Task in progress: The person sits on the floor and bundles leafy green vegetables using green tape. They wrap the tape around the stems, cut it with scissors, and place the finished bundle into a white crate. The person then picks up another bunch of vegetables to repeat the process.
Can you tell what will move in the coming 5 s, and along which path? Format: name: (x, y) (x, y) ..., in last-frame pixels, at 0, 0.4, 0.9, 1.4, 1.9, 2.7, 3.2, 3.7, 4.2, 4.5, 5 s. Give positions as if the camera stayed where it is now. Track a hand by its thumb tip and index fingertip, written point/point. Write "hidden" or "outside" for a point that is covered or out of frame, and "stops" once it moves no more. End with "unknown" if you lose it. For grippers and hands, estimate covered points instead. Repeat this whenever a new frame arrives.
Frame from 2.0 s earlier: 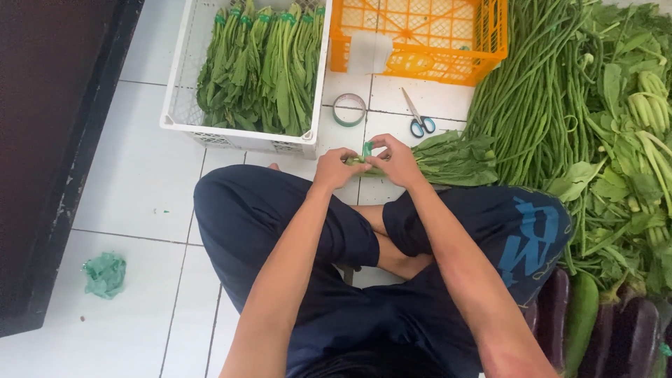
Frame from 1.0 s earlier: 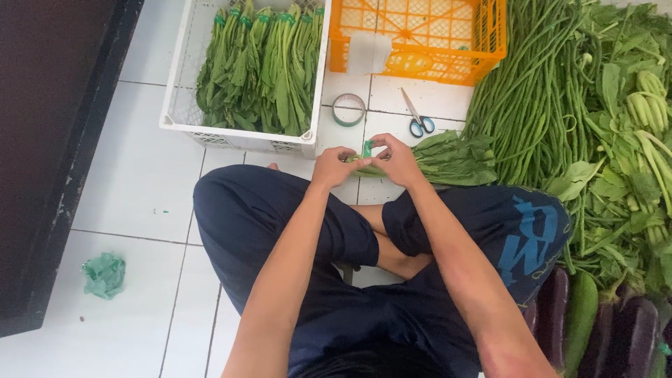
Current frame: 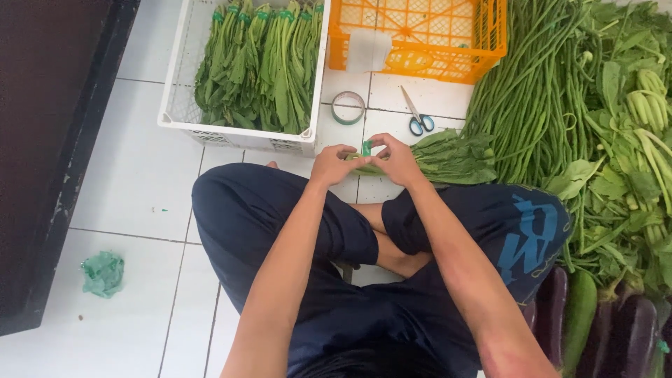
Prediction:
left hand: (369, 159)/(355, 151) (364, 156)/(354, 152) (363, 158)/(353, 153) (365, 163)/(353, 154) (364, 166)/(354, 153) (369, 163)/(357, 151) (357, 151)/(358, 153) (364, 160)/(362, 157) (365, 166)/(361, 159) (363, 163)/(359, 157) (346, 159)/(355, 151)

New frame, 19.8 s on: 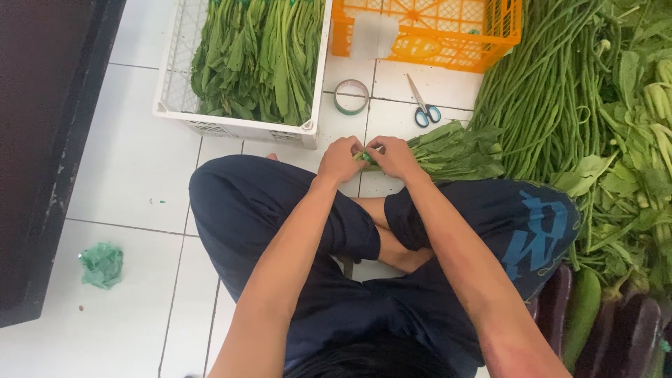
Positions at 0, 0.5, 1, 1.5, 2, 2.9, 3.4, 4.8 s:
taped bundle of leafy greens: (436, 154) (436, 154) (437, 154) (438, 154) (438, 154) (436, 157) (438, 144) outside
left hand: (363, 163)/(360, 152) (364, 164)/(360, 152) (363, 163)/(360, 152) (364, 163)/(361, 152) (363, 161)/(360, 150) (365, 151)/(357, 146) (356, 108)/(364, 119) (292, 68)/(261, 51)
right hand: (370, 151)/(369, 149) (370, 150)/(369, 149) (371, 150)/(370, 150) (370, 151)/(368, 148) (363, 152)/(372, 146) (392, 172)/(389, 147) (404, 152)/(408, 128) outside

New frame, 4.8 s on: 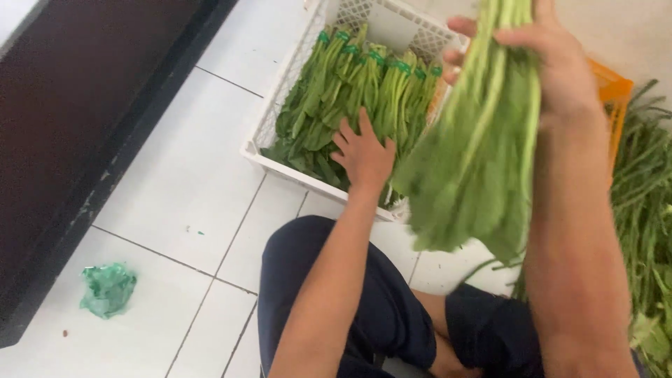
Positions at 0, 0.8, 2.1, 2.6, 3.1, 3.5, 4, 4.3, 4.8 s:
taped bundle of leafy greens: (485, 121) (337, 108) (355, 102) stops
left hand: (388, 141)/(360, 111) (408, 153)/(377, 126) (441, 199)/(438, 179) (453, 279)/(452, 259) (440, 281)/(434, 261) (432, 279)/(424, 259) (420, 279)/(417, 257) (415, 281)/(414, 260) (414, 283)/(411, 263)
right hand: (505, 44)/outside (332, 85)/(352, 49) (472, 202)/(470, 177) (585, 274)/(580, 262) (576, 291)/(569, 279) (656, 299)/(655, 289) outside outside outside

